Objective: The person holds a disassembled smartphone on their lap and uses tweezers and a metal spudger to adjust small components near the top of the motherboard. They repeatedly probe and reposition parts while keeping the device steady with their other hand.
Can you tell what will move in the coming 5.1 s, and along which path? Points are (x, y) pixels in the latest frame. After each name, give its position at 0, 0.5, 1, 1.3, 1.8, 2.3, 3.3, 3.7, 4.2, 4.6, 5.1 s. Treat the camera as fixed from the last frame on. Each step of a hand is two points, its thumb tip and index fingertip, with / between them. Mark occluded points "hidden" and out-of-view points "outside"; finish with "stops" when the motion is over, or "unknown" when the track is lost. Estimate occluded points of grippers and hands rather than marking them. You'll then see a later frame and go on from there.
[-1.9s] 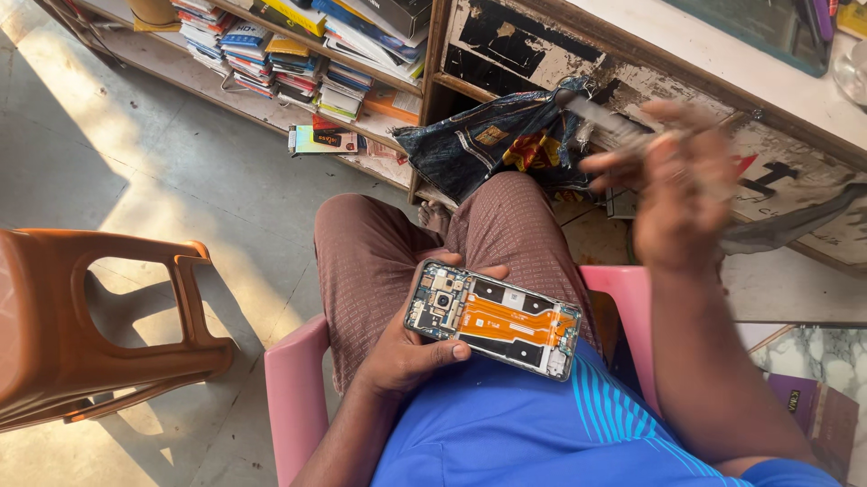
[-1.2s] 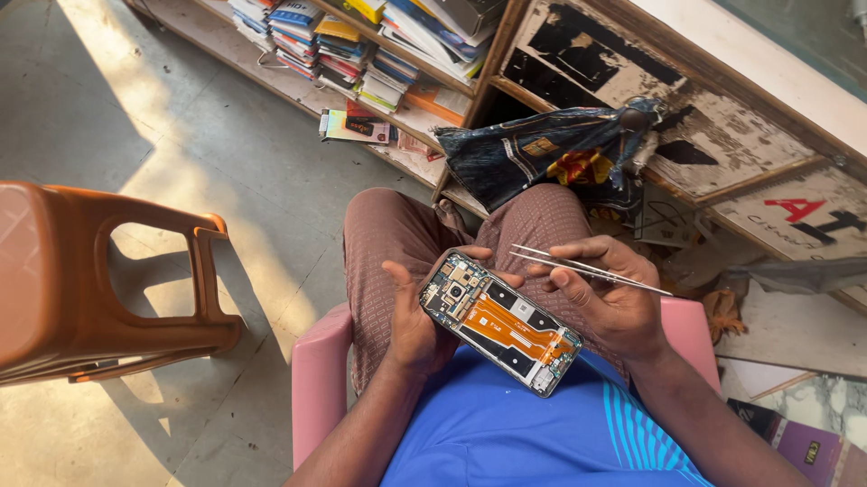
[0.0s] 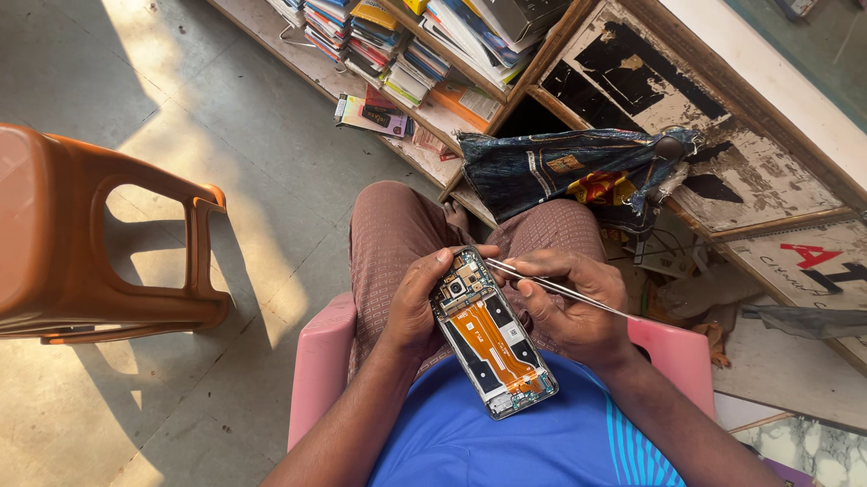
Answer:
metal tweezers: (564, 291) (574, 303) (572, 308) (570, 307) (572, 309) (568, 315) (571, 311) (567, 319) (561, 322) (569, 311) (574, 315)
left hand: (445, 249)/(492, 249) (449, 254)/(491, 259) (450, 258)/(492, 265) (450, 258)/(493, 268) stops
right hand: (521, 286)/(519, 267) (522, 293)/(530, 283) (520, 298)/(527, 290) (517, 297)/(525, 291) (521, 299)/(532, 294) (514, 301)/(529, 298) (517, 299)/(530, 294) (511, 300)/(528, 300) (504, 300)/(520, 302) (514, 297)/(525, 292) (520, 300)/(533, 295)

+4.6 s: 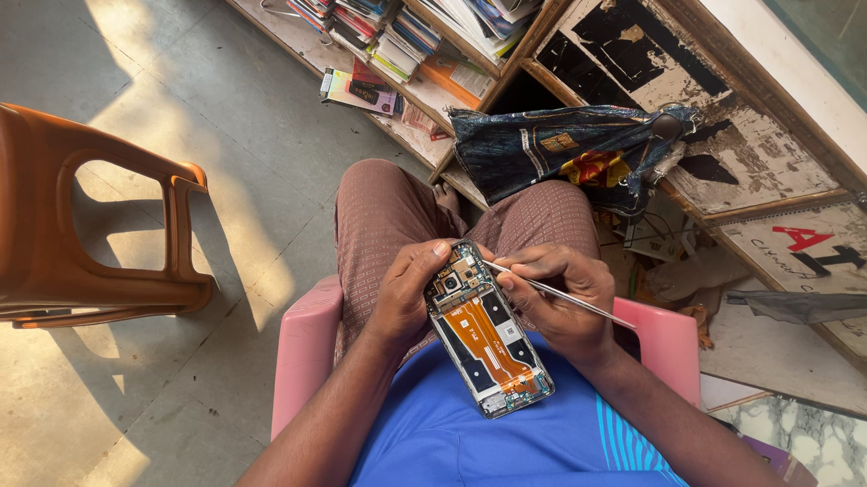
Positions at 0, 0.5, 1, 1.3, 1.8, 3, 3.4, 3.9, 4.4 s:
disassembled smartphone: (486, 330) (490, 327) (489, 326) (485, 326) (488, 328) (491, 320) (494, 319) stops
metal tweezers: (561, 294) (566, 297) (558, 303) (552, 302) (555, 302) (554, 281) (537, 275) (542, 270) (582, 244)
left hand: (442, 244)/(485, 255) (445, 244)/(487, 255) (443, 242)/(486, 253) (440, 245)/(483, 256) (444, 246)/(486, 257) (441, 239)/(488, 234) (449, 246)/(485, 231) (448, 249)/(487, 250) (440, 239)/(492, 232)
right hand: (505, 279)/(517, 274) (511, 282)/(525, 277) (501, 278)/(518, 280) (495, 279)/(512, 281) (498, 280)/(515, 280) (496, 263)/(498, 246) (490, 251)/(502, 244) (488, 245)/(498, 238) (528, 220)/(534, 233)

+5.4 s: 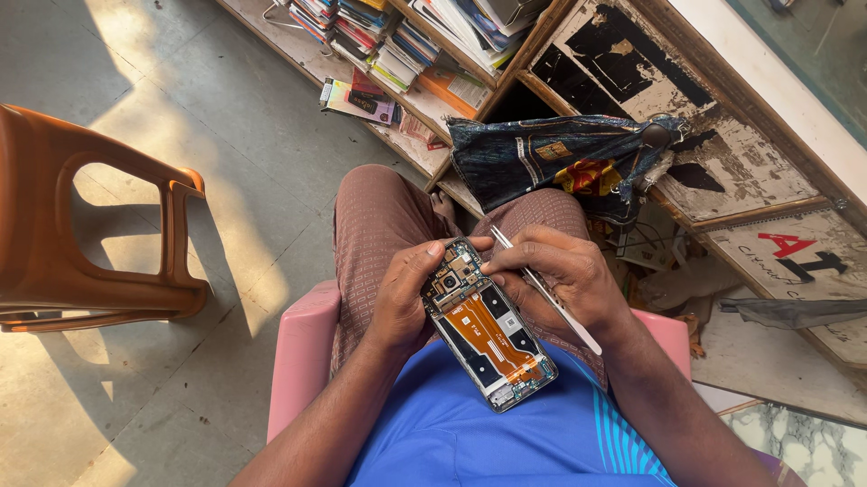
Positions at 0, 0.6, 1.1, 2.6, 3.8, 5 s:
metal tweezers: (546, 289) (549, 286) (558, 278) (562, 299) (563, 322) (562, 325)
left hand: (436, 243)/(484, 241) (441, 246)/(487, 245) (431, 240)/(481, 240) (430, 248)/(477, 254) (423, 246)/(473, 254) (420, 250)/(469, 255)
right hand: (496, 281)/(489, 264) (501, 275)/(497, 263) (520, 278)/(515, 250) (505, 292)/(509, 283) (501, 304)/(506, 292) (497, 308)/(503, 295)

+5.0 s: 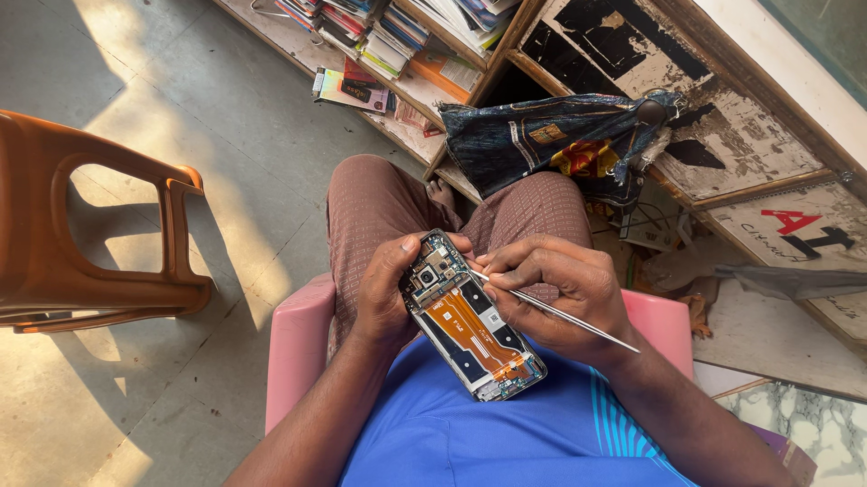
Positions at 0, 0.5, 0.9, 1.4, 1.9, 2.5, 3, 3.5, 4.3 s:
metal tweezers: (555, 311) (567, 314) (562, 333) (558, 323) (548, 286) (545, 273) (539, 270) (533, 271) (540, 266)
left hand: (411, 240)/(462, 243) (396, 241)/(452, 243) (392, 247)/(444, 255) (397, 247)/(445, 250) (431, 243)/(461, 237) (445, 241)/(467, 236) (448, 245)/(466, 245) stops
right hand: (489, 296)/(495, 282) (497, 308)/(509, 295) (492, 324)/(504, 309) (491, 315)/(502, 293) (487, 278)/(492, 259) (483, 263)/(488, 253) (480, 259)/(481, 248) (475, 258)/(478, 251) (480, 259)/(484, 245)

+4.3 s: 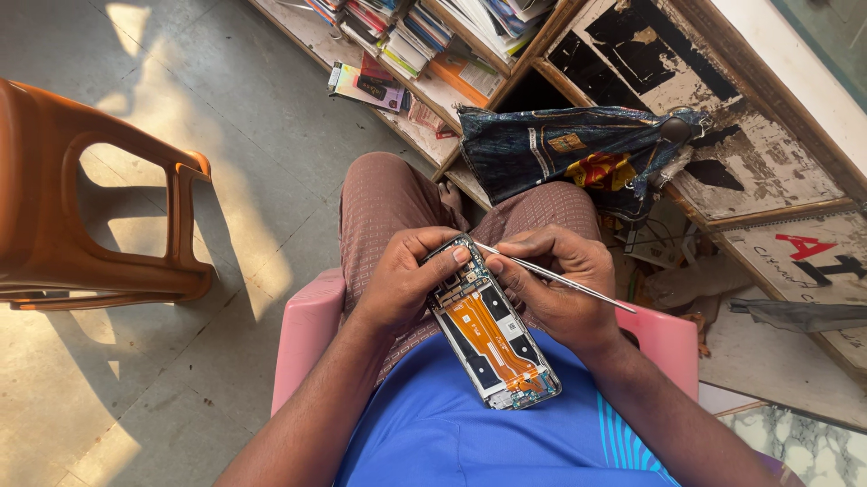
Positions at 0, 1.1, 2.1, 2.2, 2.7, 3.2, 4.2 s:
disassembled smartphone: (488, 323) hidden (454, 314) (447, 327) (452, 334) (453, 339) (454, 341)
metal tweezers: (555, 277) (568, 244) (567, 226) (549, 221) (510, 254) stops
left hand: (462, 252)/(481, 255) (466, 245)/(481, 244) (447, 240)/(465, 239) (452, 253)/(471, 251) (461, 263)/(478, 261) (468, 270)/(486, 266) (471, 273)/(487, 272)
right hand: (495, 266)/(501, 253) (519, 233)/(523, 216) (566, 206)/(562, 162) (538, 230)/(539, 192) (503, 267)/(490, 242) (503, 264)/(495, 254) (503, 259)/(498, 247)

